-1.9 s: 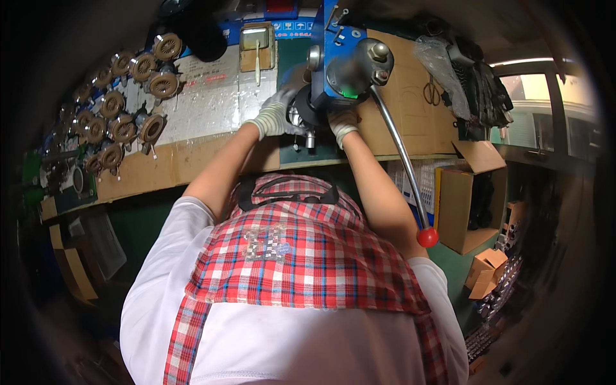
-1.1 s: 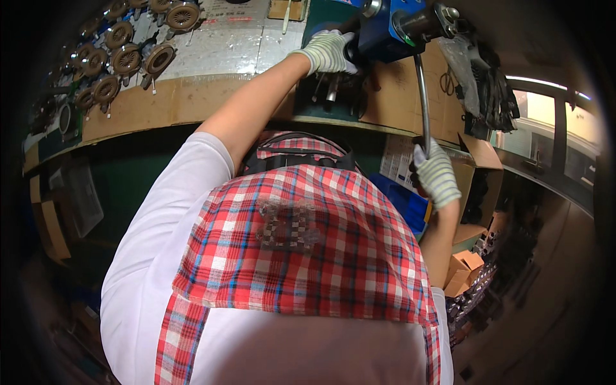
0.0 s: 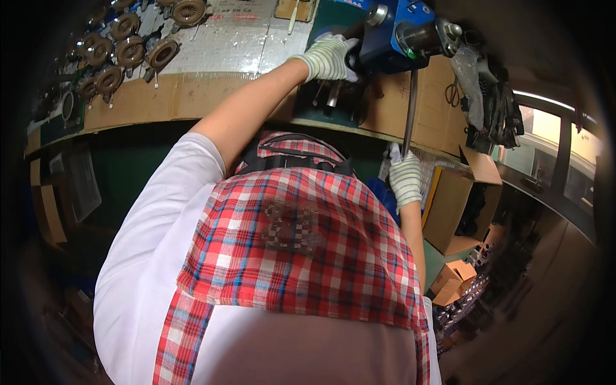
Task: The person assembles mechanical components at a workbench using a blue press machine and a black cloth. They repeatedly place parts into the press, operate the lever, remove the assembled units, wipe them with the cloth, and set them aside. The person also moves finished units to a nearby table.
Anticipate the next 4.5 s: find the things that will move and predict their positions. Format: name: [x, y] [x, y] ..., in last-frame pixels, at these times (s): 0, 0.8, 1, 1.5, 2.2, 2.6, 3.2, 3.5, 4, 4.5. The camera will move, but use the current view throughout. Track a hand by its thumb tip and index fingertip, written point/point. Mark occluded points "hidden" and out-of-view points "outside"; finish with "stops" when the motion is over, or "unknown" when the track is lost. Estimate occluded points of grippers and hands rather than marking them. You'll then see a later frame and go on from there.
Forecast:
metal press lever with red knob: [411, 117] [402, 112] [399, 111] [390, 102] [389, 99] [446, 140] stops
motor assembly with tan cap and black impeller: [342, 81] [343, 82] [343, 82] [342, 77] [343, 72] [336, 73] [255, 23] [218, 25] [228, 25] [225, 31]
left hand: [355, 79]/[353, 41] [356, 81]/[352, 43] [356, 82]/[351, 45] [353, 81]/[353, 43] [342, 58]/[333, 53] [331, 57]/[314, 58] [212, 23]/[223, 39] [218, 16]/[236, 9] [234, 21]/[254, 17] [218, 39]/[235, 9]
right hand: [392, 142]/[388, 154] [387, 132]/[384, 139] [385, 130]/[383, 136] [379, 113]/[381, 119] [375, 120]/[376, 126] [455, 164]/[412, 139] [243, 67]/[282, 25] [246, 60]/[236, 25] [227, 81]/[231, 37] [321, 52]/[348, 41]

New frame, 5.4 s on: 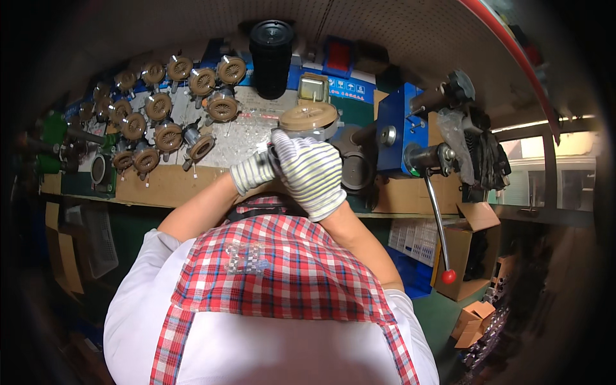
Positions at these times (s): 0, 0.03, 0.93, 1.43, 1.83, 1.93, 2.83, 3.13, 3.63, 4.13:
motor assembly with tan cap and black impeller: [307, 133] [307, 134] [296, 147] [269, 150] [251, 172] [248, 169] [258, 169] [258, 169] [258, 169] [265, 169]
black cloth: hidden hidden hidden hidden hidden hidden [261, 26] [268, 33] [216, 10] [202, 152]
left hand: [292, 167]/[299, 149] [294, 170]/[301, 150] [298, 149]/[305, 147] [244, 146]/[258, 140] [250, 182]/[256, 176] [247, 180]/[252, 174] [227, 53]/[223, 41] [251, 29]/[251, 19] [210, 21]/[211, 21] [188, 160]/[175, 128]
right hand: [276, 149]/[279, 142] [275, 151]/[276, 142] [344, 155]/[351, 142] [298, 157]/[295, 156] [271, 173]/[273, 167] [270, 173]/[270, 166] [297, 164]/[308, 157] [324, 206]/[332, 201] [295, 170]/[303, 157] [277, 184]/[271, 178]

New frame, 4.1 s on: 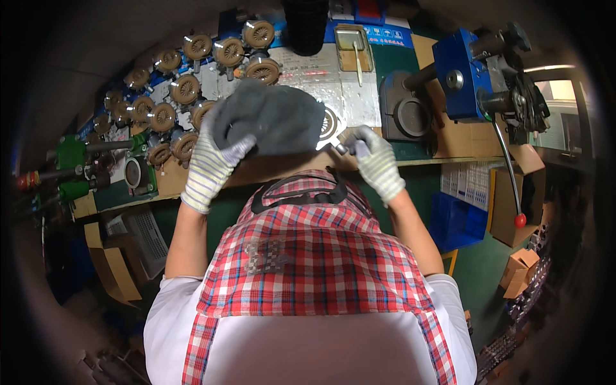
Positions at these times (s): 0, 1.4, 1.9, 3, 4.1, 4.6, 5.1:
motor assembly with tan cap and black impeller: [327, 127] [313, 148] [312, 145] [328, 115] [361, 135] [453, 163] [475, 139]
black cloth: [269, 117] [316, 123] [315, 126] [365, 135] stops
left hand: [250, 130]/[222, 99] [300, 105]/[297, 114] [305, 105]/[298, 106] [324, 113]/[326, 103] [363, 136]/[367, 126] [323, 130]/[315, 129] [242, 120]/[224, 111]
right hand: [353, 140]/[343, 135] [338, 104]/[334, 120] [333, 104]/[334, 115] [392, 138]/[411, 126] [359, 182]/[386, 141] [469, 160]/[459, 161] [469, 152]/[459, 153]

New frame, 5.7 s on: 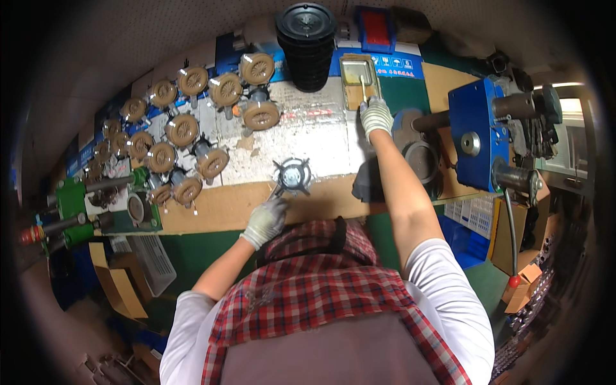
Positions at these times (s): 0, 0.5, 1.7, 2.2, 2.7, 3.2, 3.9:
metal motor with tan cap: [293, 176] [306, 172] [278, 192] [279, 178] [242, 177] [252, 160] [364, 177]
small white brush: [364, 91] [369, 107] [299, 154] [311, 131] [361, 87] [363, 93] [364, 103]
black plastic impeller disc: [305, 22] [305, 22] [305, 22] [305, 22] [305, 22] [298, 22] [383, 193]
left hand: [284, 214]/[286, 199] [303, 184]/[303, 155] [291, 196]/[284, 177] [290, 184]/[281, 166] [230, 171]/[255, 167] [264, 166]/[253, 149] [366, 175]/[359, 149]
right hand: [363, 104]/[371, 101] [370, 118]/[369, 120] [333, 163]/[316, 149] [331, 134]/[326, 137] [362, 95]/[373, 97] [299, 42]/[298, 21] [409, 176]/[398, 160]

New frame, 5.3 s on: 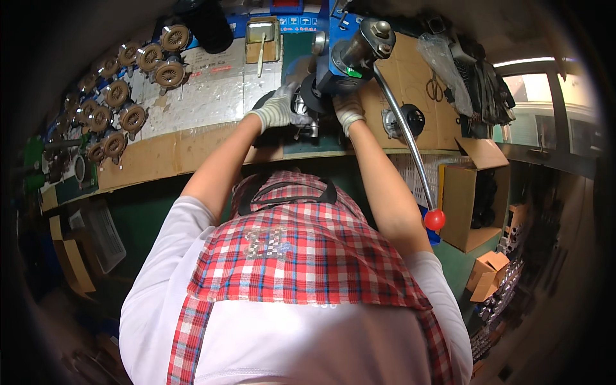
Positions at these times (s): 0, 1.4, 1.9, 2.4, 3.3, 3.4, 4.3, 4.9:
metal press lever with red knob: [409, 140] [372, 122] [360, 116] [388, 135] [408, 140] stops
metal motor with tan cap: [303, 108] [314, 117] [313, 117] [318, 115] [203, 68] [198, 72] [257, 107] [390, 129]
black plastic impeller disc: [316, 95] [320, 90] [309, 90] [318, 94] [220, 120] [215, 121] [257, 148] [413, 108]
left hand: [308, 120]/[301, 77] [328, 106]/[318, 71] [314, 104]/[296, 72] [315, 91]/[299, 92] [159, 96]/[184, 85] [165, 98]/[185, 85] [242, 110]/[259, 115] [203, 111]/[209, 114]
right hand: [335, 89]/[347, 72] [367, 148]/[371, 151] [352, 132]/[360, 127] [384, 177]/[373, 167] [205, 137]/[219, 86] [207, 134]/[208, 93] [268, 147]/[260, 121] [416, 128]/[404, 130]

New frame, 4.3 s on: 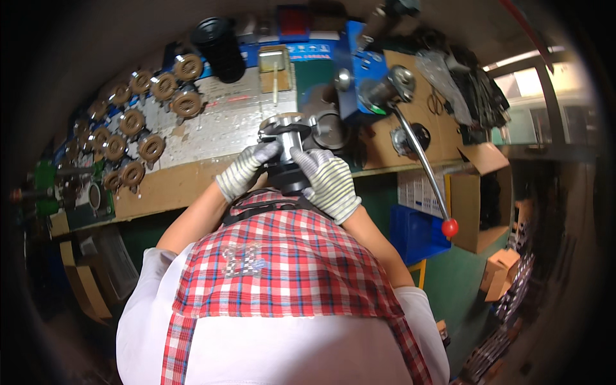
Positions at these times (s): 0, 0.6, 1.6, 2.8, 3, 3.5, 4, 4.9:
metal motor with tan cap: [288, 140] [396, 147] hidden hidden hidden hidden hidden [371, 120]
metal motor with tan cap: [187, 103] [187, 103] [223, 155] [223, 132] [206, 129] [209, 130] [169, 141] [219, 146]
small white brush: [275, 84] [275, 84] [270, 75] [211, 98] [209, 99] [219, 97] [271, 69] hidden
black plastic impeller disc: [287, 177] [417, 124] hidden hidden hidden hidden hidden hidden
black plastic impeller disc: [212, 31] [212, 31] [212, 31] [212, 31] [212, 31] [212, 31] [212, 31] [221, 120]
left hand: [275, 144]/[287, 146] [225, 142]/[230, 144] [232, 185]/[241, 175] [238, 139]/[238, 137] [227, 137]/[230, 138] [226, 139]/[226, 137] [174, 146]/[186, 147] [230, 133]/[224, 106]
right hand: [300, 176]/[292, 153] [421, 143]/[410, 146] [274, 97]/[283, 96] [255, 112]/[252, 103] [256, 108]/[248, 100] [253, 100]/[253, 106] [281, 76]/[293, 76] [234, 109]/[235, 105]

